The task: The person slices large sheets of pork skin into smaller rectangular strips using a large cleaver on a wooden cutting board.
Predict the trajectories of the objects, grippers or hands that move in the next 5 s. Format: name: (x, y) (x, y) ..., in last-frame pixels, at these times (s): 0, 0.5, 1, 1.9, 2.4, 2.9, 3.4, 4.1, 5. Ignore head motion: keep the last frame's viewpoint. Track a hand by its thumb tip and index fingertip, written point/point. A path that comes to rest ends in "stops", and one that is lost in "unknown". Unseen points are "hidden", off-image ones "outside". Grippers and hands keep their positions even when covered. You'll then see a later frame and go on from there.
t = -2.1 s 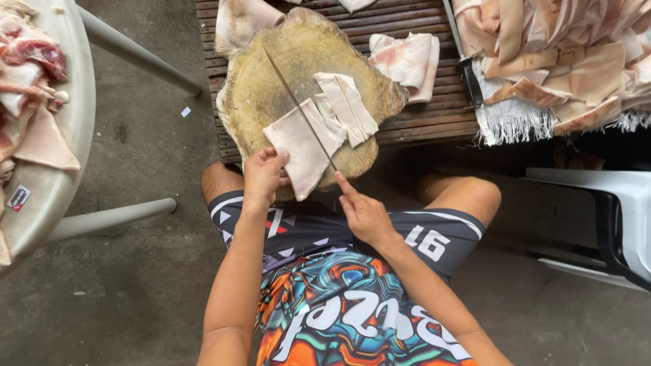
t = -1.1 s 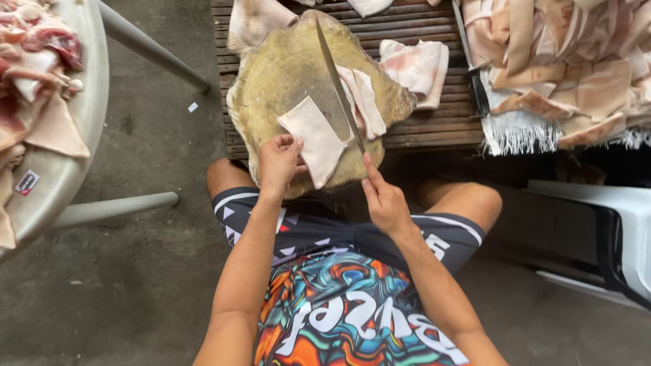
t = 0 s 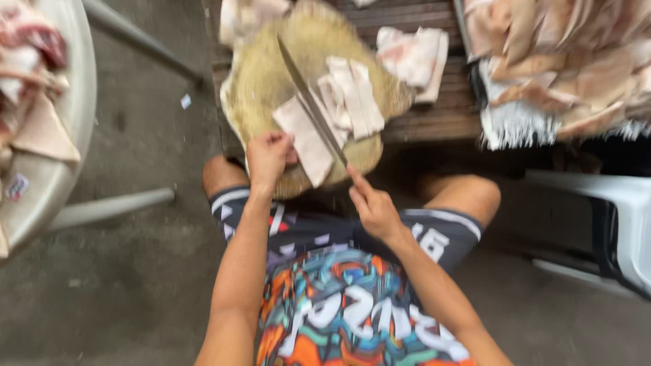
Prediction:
long steel cleaver: (317, 117) (312, 125) (373, 102) (422, 103) (382, 109) (517, 38) (620, 12) (504, 41) (324, 108)
pale pork skin piece: (313, 134) (331, 127) (347, 116) (342, 142) (342, 128) outside hidden hidden hidden
pink-stained pork skin piece: (406, 57) (406, 57) (406, 57) (406, 57) (406, 57) (406, 57) (406, 57) (418, 65) (307, 138)
left hand: (294, 138)/(294, 140) (285, 141)/(285, 146) (335, 132)/(334, 109) (325, 146)/(329, 132) (337, 136)/(334, 121) (501, 2)/outside (466, 38)/(464, 19) (431, 97)/(421, 86) (294, 140)/(295, 132)
right hand: (353, 197)/(352, 172) (346, 209)/(343, 183) (378, 189)/(386, 160) (412, 180)/(425, 154) (395, 172)/(396, 149) (493, 129)/(522, 99) (571, 82)/(600, 68) (472, 118)/(495, 99) (359, 202)/(359, 176)

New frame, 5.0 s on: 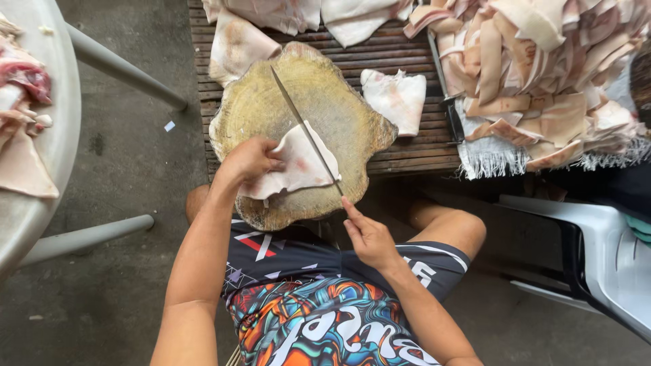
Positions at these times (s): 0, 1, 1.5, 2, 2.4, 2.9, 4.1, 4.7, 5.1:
long steel cleaver: (310, 137) (331, 153) (315, 150) (328, 142) (339, 139) (304, 159) (331, 160) (313, 137) (304, 143)
pink-stained pork skin piece: (295, 165) (293, 166) (307, 159) (302, 159) (291, 167) (290, 166) (260, 132) (302, 156) (306, 161)
left hand: (282, 167)/(283, 158) (272, 167)/(269, 156) (278, 174)/(274, 162) (265, 175)/(263, 171) (263, 171)/(263, 166) (265, 171)/(265, 163) (259, 143)/(260, 141) (276, 165)/(268, 155) (291, 177)/(281, 167)
right hand: (349, 226)/(347, 201) (366, 219)/(366, 192) (350, 223)/(347, 196) (360, 237)/(360, 215) (364, 220)/(365, 193) (340, 235)/(338, 205) (366, 231)/(370, 202) (351, 229)/(350, 200) (343, 230)/(341, 199)

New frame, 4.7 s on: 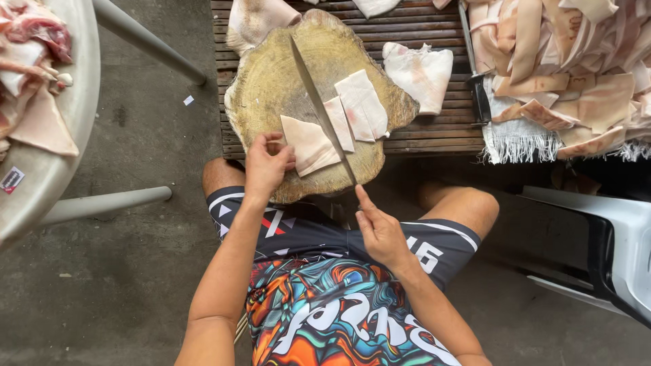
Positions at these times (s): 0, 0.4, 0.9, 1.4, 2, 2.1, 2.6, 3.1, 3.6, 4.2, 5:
long steel cleaver: (328, 122) (318, 126) (328, 141) (344, 110) (351, 122) (385, 118) (431, 135) (393, 139) (386, 123) (541, 56) (495, 71)
pink-stained pork skin piece: (315, 142) (319, 147) (323, 151) (321, 137) (331, 136) (348, 132) (369, 110) (350, 129) (346, 126) outside hidden
large pork skin sheet: (420, 75) (420, 75) (420, 75) (420, 75) (420, 75) (420, 75) (420, 75) (420, 75) (420, 75) (420, 75) (426, 93)
left hand: (288, 150)/(281, 139) (303, 162)/(293, 153) (305, 162)/(297, 154) (288, 158)/(284, 152) (311, 145)/(302, 130) (339, 132)/(312, 116) (369, 125)/(352, 92) (344, 133)/(339, 114) (350, 140)/(339, 124) (522, 20)/(497, 15) (426, 106)/(416, 75)
right hand: (360, 218)/(361, 189) (352, 218)/(351, 187) (350, 216)/(350, 189) (373, 230)/(382, 206) (374, 214)/(376, 183) (391, 211)/(401, 180) (414, 213)/(430, 188) (398, 199)/(403, 173) (402, 175)/(399, 157) (516, 139)/(543, 110) (464, 141)/(487, 119)

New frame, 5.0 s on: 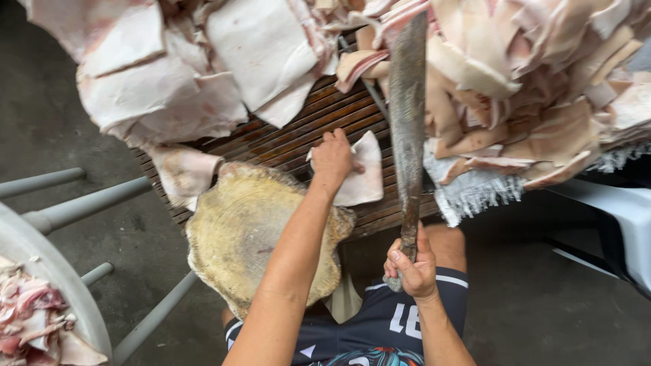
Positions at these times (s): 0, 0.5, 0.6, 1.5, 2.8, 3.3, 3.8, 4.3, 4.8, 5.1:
long steel cleaver: (409, 147) (420, 193) (404, 211) (332, 248) (340, 247) (270, 297) (262, 356) (280, 299) (276, 311) (260, 311)
large pork skin sheet: (354, 171) (332, 213) (318, 273) (282, 318) (269, 338) (260, 304) (264, 294) (257, 295) (254, 303) (251, 307)
left hand: (362, 171)/(340, 141) (332, 238)/(333, 237) (313, 279)/(311, 284) (322, 302)/(293, 281) (247, 327)/(246, 307) (229, 304)/(221, 285) (244, 303)/(228, 290) (236, 301)/(219, 289) (237, 305)/(223, 293) (239, 308)/(225, 297)
right hand: (395, 256)/(415, 215) (404, 282)/(421, 245) (398, 294)/(412, 259) (357, 296)/(353, 264) (370, 296)/(364, 262) (332, 347)/(322, 336) outside (340, 343)/(329, 327) outside/(330, 357) (319, 352)/(304, 339)

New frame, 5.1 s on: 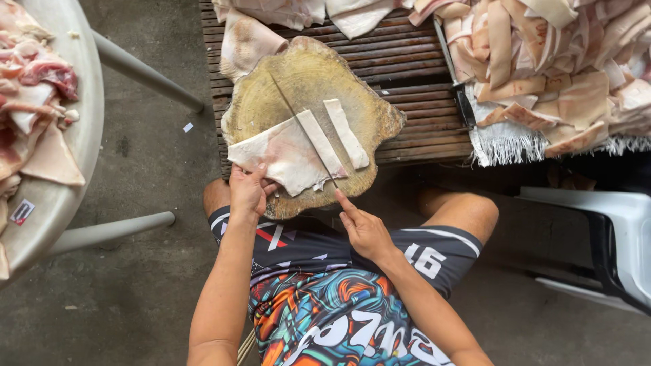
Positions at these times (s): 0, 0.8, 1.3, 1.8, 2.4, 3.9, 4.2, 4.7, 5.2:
long steel cleaver: (308, 139) (332, 157) (344, 146) (348, 138) (324, 108) (330, 149) (336, 139) (311, 149) (315, 150)
large pork skin sheet: (288, 153) (289, 166) (248, 128) (315, 167) (304, 158) (307, 165) (289, 156) (303, 164) (301, 161)
left hand: (264, 165)/(253, 152) (266, 161)/(257, 149) (240, 141)/(229, 123) (300, 162)/(287, 145) (276, 169)/(275, 166) (293, 160)/(284, 158) (282, 162)/(284, 163) stops
right hand: (341, 215)/(337, 188) (361, 218)/(360, 190) (370, 225)/(371, 197) (373, 213)/(374, 186) (371, 226)/(369, 194) (361, 230)/(362, 203) (367, 221)/(368, 192) (345, 223)/(341, 194) (351, 227)/(348, 199)

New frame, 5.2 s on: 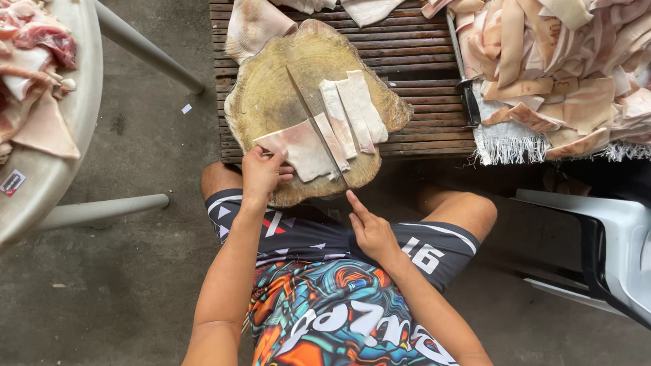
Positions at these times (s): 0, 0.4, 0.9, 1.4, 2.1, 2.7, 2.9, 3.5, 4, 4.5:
long steel cleaver: (320, 137) (338, 138) (333, 131) (311, 148) (322, 124) (315, 133) (321, 104) (344, 128) (336, 143) (334, 153)
large pork skin sheet: (304, 148) (282, 134) (310, 157) (315, 163) (310, 153) (314, 146) (319, 134) (325, 135) (323, 140) (323, 145)
left hand: (285, 152)/(282, 151) (270, 134)/(267, 126) (293, 160)/(287, 151) (292, 163)/(291, 160) (289, 161)/(287, 153) (287, 162)/(287, 161) (275, 160)/(277, 158) (304, 145)/(291, 139) (293, 147)/(288, 132) (312, 144)/(303, 142)
right hand: (354, 217)/(353, 189) (372, 221)/(373, 192) (365, 217)/(366, 185) (351, 220)/(347, 193) (357, 217)/(355, 186) (352, 222)/(349, 192) (367, 227)/(370, 197) (372, 227)/(374, 194) (373, 232)/(370, 203) (375, 233)/(371, 204)

